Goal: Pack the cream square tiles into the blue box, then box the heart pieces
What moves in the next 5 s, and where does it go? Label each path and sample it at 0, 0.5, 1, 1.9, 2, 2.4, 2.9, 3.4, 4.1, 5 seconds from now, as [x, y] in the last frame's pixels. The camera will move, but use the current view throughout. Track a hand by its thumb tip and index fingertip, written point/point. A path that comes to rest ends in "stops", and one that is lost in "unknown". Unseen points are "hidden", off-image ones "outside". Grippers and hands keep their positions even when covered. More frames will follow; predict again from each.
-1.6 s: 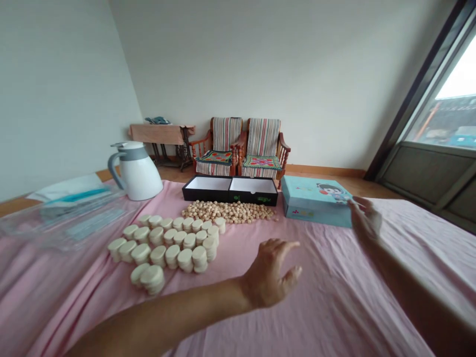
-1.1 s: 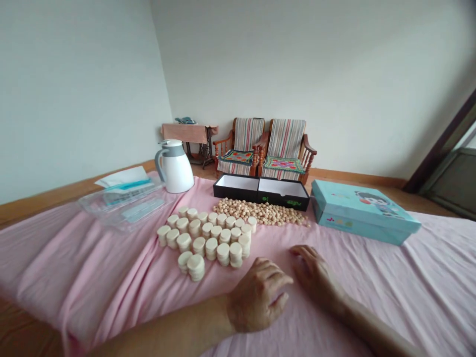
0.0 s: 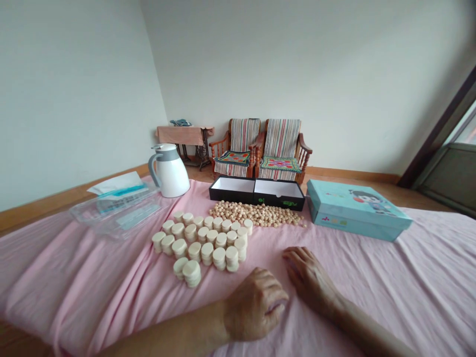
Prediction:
black box lid with white interior: [233, 189] [233, 189] [233, 189] [233, 189] [233, 189] [233, 189] [233, 189] [229, 190] [236, 180] [287, 266]
left hand: [285, 311]/[287, 309] [287, 319]/[284, 313] [291, 325]/[285, 319] [226, 338]/[233, 332] [223, 340]/[232, 333] [223, 338]/[229, 336] [218, 330]/[217, 333] [235, 324]/[226, 319] [227, 338]/[218, 331] [219, 319]/[220, 333]
right hand: [293, 267]/[282, 261] [296, 269]/[287, 260] [307, 266]/[301, 257] [307, 263]/[303, 257] [308, 263]/[305, 256] [315, 262]/[314, 258] [288, 230]/[286, 228] [238, 194]/[239, 191] [248, 197]/[248, 200] [299, 281]/[298, 279]

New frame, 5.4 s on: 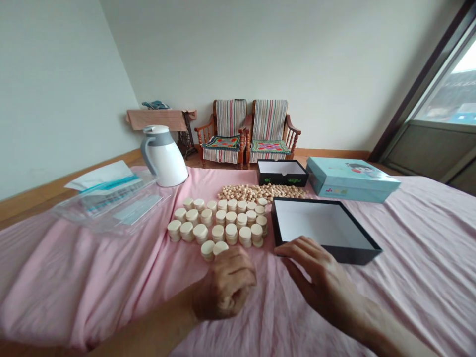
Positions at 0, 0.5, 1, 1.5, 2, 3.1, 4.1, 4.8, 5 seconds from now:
stack of cream round tiles: [220, 250] [220, 250] [217, 253] [216, 254] [223, 254] [285, 217] [280, 210] stops
left hand: [251, 279]/[256, 290] [177, 211]/[183, 209] [182, 213]/[187, 212] [183, 215]/[188, 213] [185, 214]/[191, 213] [188, 214]/[193, 214] [252, 290]/[248, 305] stops
right hand: [285, 263]/[274, 262] [229, 263]/[231, 249] [214, 256]/[223, 251] [217, 260]/[218, 256] [228, 264]/[224, 262] [291, 225]/[294, 222] [281, 222]/[283, 223] [280, 215]/[285, 223] [285, 221]/[287, 227]

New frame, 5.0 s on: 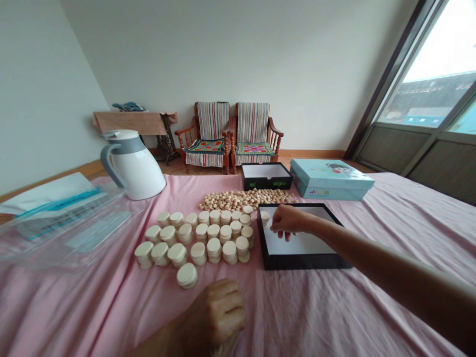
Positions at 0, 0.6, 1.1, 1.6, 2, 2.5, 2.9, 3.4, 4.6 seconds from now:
stack of cream round tiles: [187, 276] [187, 276] [187, 276] [187, 276] [187, 276] [187, 276] [183, 276] [187, 278] [271, 219]
left hand: [238, 319]/[235, 342] [239, 320]/[237, 340] [238, 320]/[236, 339] [238, 318]/[237, 340] [238, 322]/[235, 343] [168, 244]/[178, 249] [161, 243]/[172, 244] [163, 243]/[175, 245] [229, 301]/[231, 319]
right hand: [272, 231]/[275, 237] [277, 240]/[259, 231] [279, 233]/[269, 232] [277, 225]/[270, 229] [275, 221]/[267, 225] [224, 276]/[218, 276] [180, 286]/[181, 278] [187, 291]/[182, 278] [277, 228]/[273, 225]

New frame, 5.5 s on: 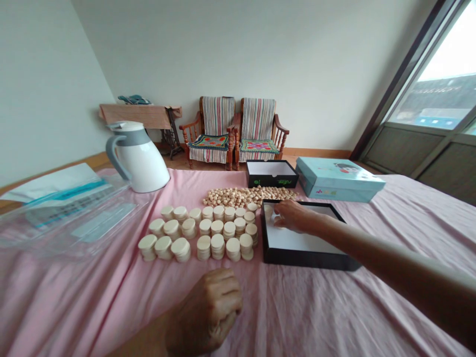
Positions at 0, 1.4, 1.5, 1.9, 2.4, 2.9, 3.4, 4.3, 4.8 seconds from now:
stack of cream round tiles: [277, 216] [297, 230] [297, 231] [302, 236] [303, 234] [302, 234] [279, 217] [277, 219] [279, 222]
right hand: [276, 224]/[276, 216] [300, 236]/[291, 230] [301, 236]/[291, 230] [311, 244]/[296, 227] [307, 240]/[301, 234] [303, 239]/[302, 233] [281, 221]/[279, 213] [276, 227]/[276, 221] unknown

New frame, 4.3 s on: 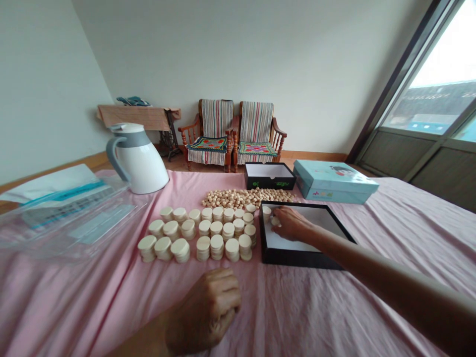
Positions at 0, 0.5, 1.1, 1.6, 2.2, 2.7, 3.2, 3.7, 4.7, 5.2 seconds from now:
left hand: [235, 303]/[234, 317] [234, 301]/[235, 318] [234, 302]/[235, 318] [234, 302]/[235, 317] [234, 302]/[235, 318] [233, 301]/[234, 317] [231, 292]/[232, 313] [217, 272]/[222, 293] [220, 252]/[229, 254] [232, 298]/[235, 314]

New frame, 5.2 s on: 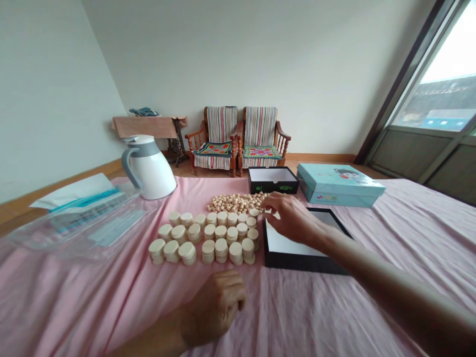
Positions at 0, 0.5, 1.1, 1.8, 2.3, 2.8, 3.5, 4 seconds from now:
stack of cream round tiles: [254, 213] [249, 212] [248, 213] [249, 212] [248, 213] [290, 205] [295, 225] [297, 226]
right hand: [268, 216]/[261, 215] [260, 219]/[247, 217] [256, 221]/[249, 222] [257, 220]/[249, 221] [254, 218]/[248, 219] [296, 213]/[286, 208] [300, 234]/[294, 226] [305, 230]/[298, 221]

